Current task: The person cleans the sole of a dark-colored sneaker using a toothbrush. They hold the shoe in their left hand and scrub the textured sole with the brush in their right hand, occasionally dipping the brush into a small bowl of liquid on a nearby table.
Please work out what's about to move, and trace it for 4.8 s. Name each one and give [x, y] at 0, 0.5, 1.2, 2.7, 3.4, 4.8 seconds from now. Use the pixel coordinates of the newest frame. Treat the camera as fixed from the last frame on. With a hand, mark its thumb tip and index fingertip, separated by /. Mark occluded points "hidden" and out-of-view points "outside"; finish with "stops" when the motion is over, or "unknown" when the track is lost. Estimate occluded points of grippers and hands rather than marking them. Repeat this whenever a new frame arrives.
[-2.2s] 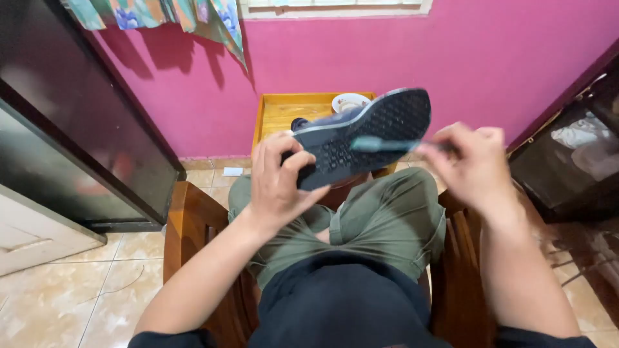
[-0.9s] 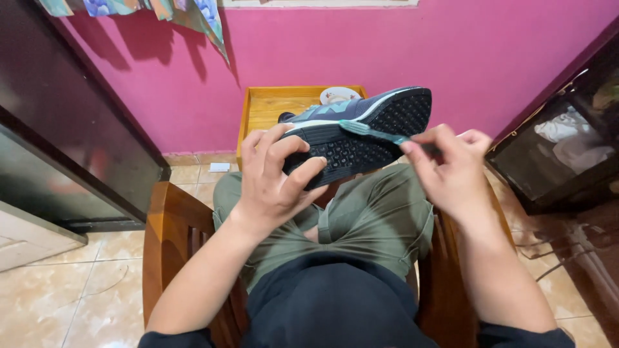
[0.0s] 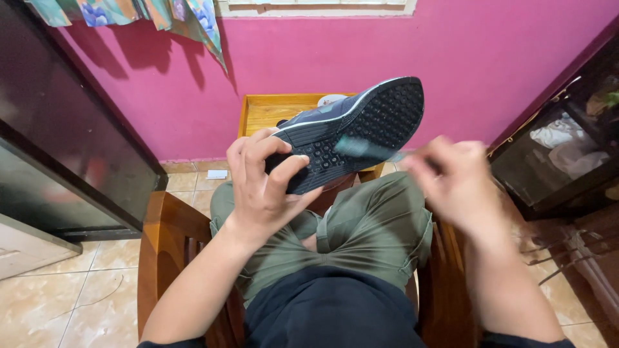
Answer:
navy sneaker with black sole: [343, 135] [340, 132] [347, 138] [352, 138] [349, 135] [358, 144]
teal toothbrush: [385, 154] [392, 158] [381, 166] [383, 174] [375, 176] [381, 179]
left hand: [322, 172]/[299, 161] [319, 167]/[301, 166] [326, 181]/[313, 174] [331, 185]/[309, 174] [330, 182]/[304, 171] [327, 191]/[300, 177]
right hand: [400, 161]/[420, 167] [410, 164]/[422, 166] [399, 171]/[421, 177] [403, 180]/[416, 179] [393, 182]/[406, 179] [399, 183]/[408, 180]

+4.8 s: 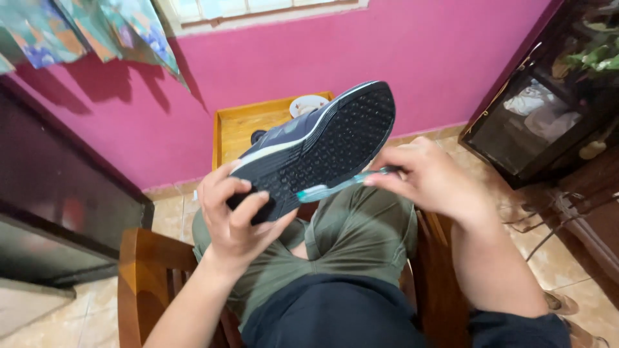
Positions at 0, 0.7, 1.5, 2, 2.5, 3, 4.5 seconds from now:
navy sneaker with black sole: [315, 153] [285, 132] [273, 132] [271, 137] [277, 137] [285, 143] [297, 153]
teal toothbrush: [348, 183] [326, 174] [313, 157] [296, 166] [306, 166] [358, 118] [410, 131]
left hand: [293, 205]/[260, 197] [278, 181]/[238, 180] [277, 174]/[251, 178] [274, 178]/[255, 180] [275, 184]/[262, 187] [279, 190]/[267, 194] [285, 194]/[248, 192]
right hand: [365, 184]/[375, 179] [344, 179]/[350, 178] [322, 172]/[324, 174] [306, 175]/[311, 178] [315, 180]/[320, 182] [363, 135]/[364, 140] [410, 147]/[407, 153]

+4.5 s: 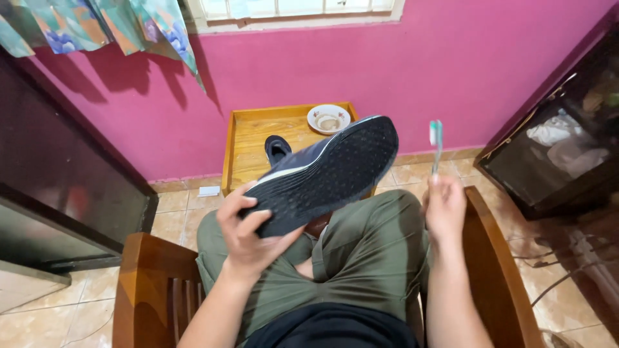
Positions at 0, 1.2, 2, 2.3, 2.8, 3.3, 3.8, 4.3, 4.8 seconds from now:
navy sneaker with black sole: [319, 177] [327, 183] [331, 189] [328, 186] [337, 154] [314, 220] [325, 205] [339, 192] [316, 210]
teal toothbrush: [436, 160] [423, 217] [401, 226] [382, 218] [404, 145] [440, 165] [445, 145] [465, 134] [434, 138]
left hand: [302, 218]/[264, 215] [315, 236]/[282, 220] [340, 252]/[289, 218] [339, 262]/[270, 223] [313, 269]/[309, 233] [302, 288]/[264, 241] [291, 285]/[235, 216] [298, 290]/[279, 186] [299, 297]/[265, 217]
right hand: [435, 177]/[430, 182] [358, 227]/[388, 226] [359, 232]/[371, 241] [343, 238]/[360, 244] [409, 172]/[387, 182] [429, 183]/[415, 189] [441, 162]/[422, 180] [464, 148]/[439, 173] [434, 156]/[416, 176]

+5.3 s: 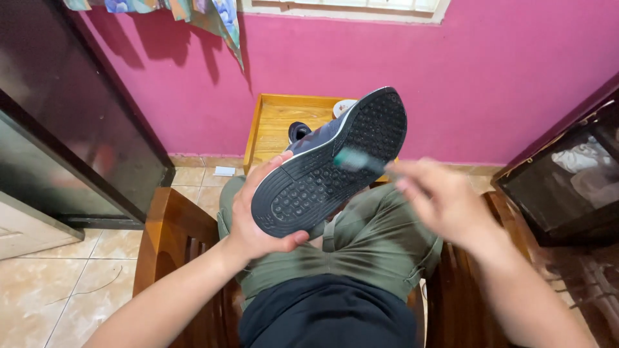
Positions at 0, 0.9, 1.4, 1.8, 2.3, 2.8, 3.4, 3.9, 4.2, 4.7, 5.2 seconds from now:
navy sneaker with black sole: [332, 162] [331, 173] [330, 175] [330, 172] [326, 170] [320, 165] [327, 172] [322, 167] [328, 172] [323, 169] [343, 206]
teal toothbrush: [382, 168] [374, 188] [363, 194] [355, 177] [344, 195] [350, 170] [362, 162] [336, 199] [343, 200] [352, 196] [436, 188]
left hand: [308, 233]/[280, 159] [310, 237]/[284, 169] [308, 233]/[285, 167] [316, 238]/[285, 165] [331, 241]/[299, 179] [326, 229]/[290, 167] [322, 241]/[289, 178] [316, 232]/[281, 166] [331, 242]/[297, 180] [317, 239]/[284, 172] [304, 262]/[298, 183]
right hand: [401, 186]/[390, 168] [396, 193]/[387, 185] [383, 203]/[371, 190] [375, 191]/[364, 177] [351, 215]/[350, 203] [362, 194]/[357, 178] [374, 184]/[371, 171] [349, 214]/[342, 200] [356, 218]/[351, 202] [370, 202]/[362, 192] [398, 223]/[424, 157]

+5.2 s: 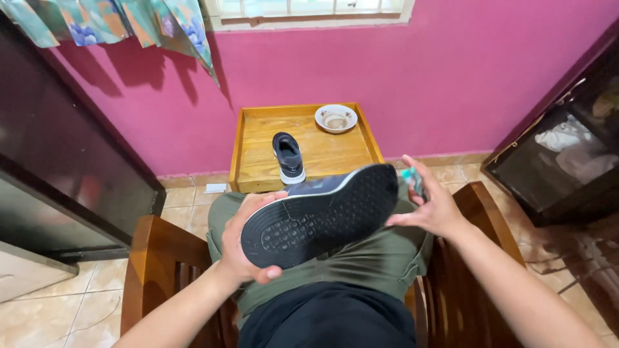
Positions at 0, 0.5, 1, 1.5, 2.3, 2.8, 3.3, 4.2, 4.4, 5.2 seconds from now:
navy sneaker with black sole: [321, 216] [333, 223] [332, 224] [331, 217] [356, 198] [337, 206] [343, 214] [342, 215] [339, 215] [350, 193]
teal toothbrush: [416, 186] [411, 199] [413, 203] [421, 217] [444, 235] [436, 239] [428, 244] [428, 244] [429, 245] [438, 238]
left hand: [287, 276]/[274, 198] [296, 280]/[286, 197] [299, 277]/[286, 200] [285, 257]/[271, 188] outside/[326, 288] outside/[437, 296] outside/[513, 307] outside/[512, 314] outside/[517, 321] outside/[330, 284]
right hand: [383, 224]/[401, 156] [389, 241]/[393, 174] [387, 241]/[393, 178] [388, 249]/[393, 182] [401, 252]/[409, 182] [393, 238]/[400, 187] [386, 253]/[392, 191] [386, 250]/[393, 191] [385, 254]/[391, 191] [397, 246]/[407, 187]

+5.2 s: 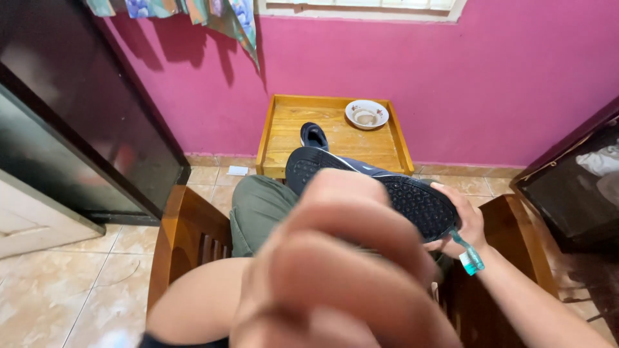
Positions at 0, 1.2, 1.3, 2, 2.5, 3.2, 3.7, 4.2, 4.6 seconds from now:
navy sneaker with black sole: [375, 189] [357, 215] [353, 215] [354, 156] [379, 152] [376, 148] [376, 138] [337, 145] [313, 113]
teal toothbrush: [462, 245] hidden hidden [470, 161] [412, 175] [402, 187] [437, 167] [375, 188] [363, 132]
left hand: [384, 337]/[364, 266] [316, 262]/[308, 180] [315, 264]/[310, 184] [336, 212]/[303, 145] [368, 207]/[336, 142] [368, 203]/[331, 144] [367, 188]/[337, 124] [333, 197]/[288, 143] [319, 169]/[266, 121]
right hand: [418, 247]/[436, 189] [414, 249]/[420, 178] [411, 246]/[419, 179] [434, 180]/[458, 149] [426, 200]/[423, 180] [418, 203]/[410, 190] [450, 188]/[446, 169] [391, 200]/[382, 189] [376, 155]/[370, 141]

